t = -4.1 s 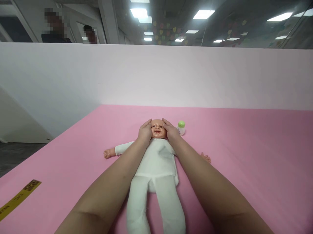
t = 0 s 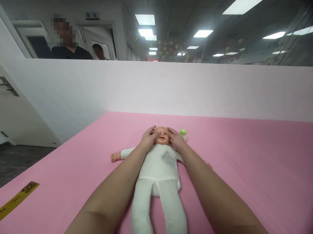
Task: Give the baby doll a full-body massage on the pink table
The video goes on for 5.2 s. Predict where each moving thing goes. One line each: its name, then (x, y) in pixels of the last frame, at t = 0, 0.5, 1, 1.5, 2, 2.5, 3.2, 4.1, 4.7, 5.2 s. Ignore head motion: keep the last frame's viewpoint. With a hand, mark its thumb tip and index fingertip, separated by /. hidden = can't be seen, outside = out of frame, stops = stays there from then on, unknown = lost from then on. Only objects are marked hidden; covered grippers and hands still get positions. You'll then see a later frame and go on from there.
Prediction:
left hand: (160, 132)/(157, 127) (160, 142)/(154, 131) (158, 140)/(152, 130) (155, 137)/(152, 130) (157, 138)/(152, 130) (155, 137)/(152, 130) (153, 136)/(152, 131) (153, 135)/(152, 130) (157, 138)/(152, 130) (153, 135)/(151, 130)
right hand: (167, 132)/(167, 127) (161, 143)/(170, 128) (163, 141)/(168, 129) (165, 137)/(166, 129) (162, 139)/(166, 130) (163, 139)/(166, 131) (167, 135)/(165, 131) (166, 135)/(165, 132) (161, 139)/(164, 133) (165, 136)/(164, 133)

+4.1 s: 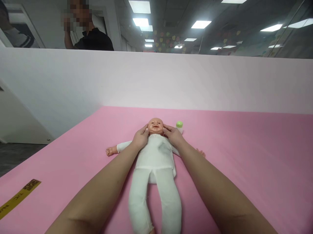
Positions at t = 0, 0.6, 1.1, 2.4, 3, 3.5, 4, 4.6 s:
right hand: (162, 128)/(162, 124) (158, 132)/(161, 125) (161, 128)/(161, 126) (157, 132)/(162, 127) (168, 126)/(169, 128) (176, 131)/(177, 120) (177, 130)/(176, 121) (142, 147)/(137, 131)

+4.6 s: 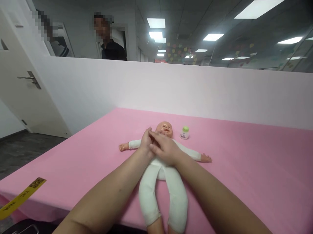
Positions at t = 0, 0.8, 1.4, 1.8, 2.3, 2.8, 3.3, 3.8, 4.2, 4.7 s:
left hand: (152, 127)/(162, 131) (154, 128)/(164, 131) (155, 129)/(165, 131) (149, 127)/(158, 129) (161, 136)/(164, 134) (158, 152)/(159, 140) (160, 154)/(163, 143) (170, 177)/(178, 167) (169, 154)/(170, 142) (159, 145)/(159, 138)
right hand: (153, 145)/(149, 131) (149, 158)/(154, 137) (146, 161)/(153, 137) (144, 167)/(150, 141) (168, 149)/(166, 138) (168, 169)/(160, 158) (176, 150)/(173, 142) (177, 149)/(173, 143) (176, 151)/(173, 143) (171, 185)/(160, 172)

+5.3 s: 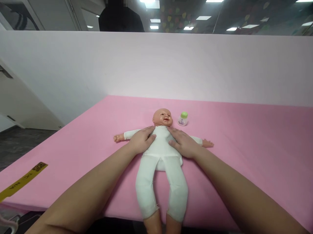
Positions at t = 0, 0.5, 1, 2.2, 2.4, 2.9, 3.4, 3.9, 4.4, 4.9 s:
left hand: (156, 135)/(156, 126) (157, 151)/(160, 153) (166, 143)/(170, 133) (156, 135)/(156, 127) (153, 137)/(154, 130) (169, 167)/(177, 161) (166, 140)/(167, 129) (157, 133)/(158, 126) (159, 134)/(159, 127) (148, 134)/(153, 128)
right hand: (168, 142)/(167, 128) (174, 142)/(172, 134) (173, 143)/(171, 134) (171, 138)/(169, 128) (175, 137)/(172, 130) (175, 137)/(172, 131) (174, 137)/(172, 131) (168, 174)/(160, 153) (169, 139)/(167, 129) (181, 138)/(181, 136)

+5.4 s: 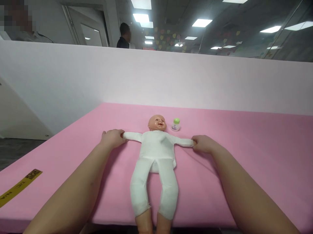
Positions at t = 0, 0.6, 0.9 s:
left hand: (128, 139)/(125, 137) (126, 132)/(122, 126) (124, 132)/(122, 128)
right hand: (197, 149)/(195, 147) (197, 133)/(195, 131) (196, 135)/(193, 133)

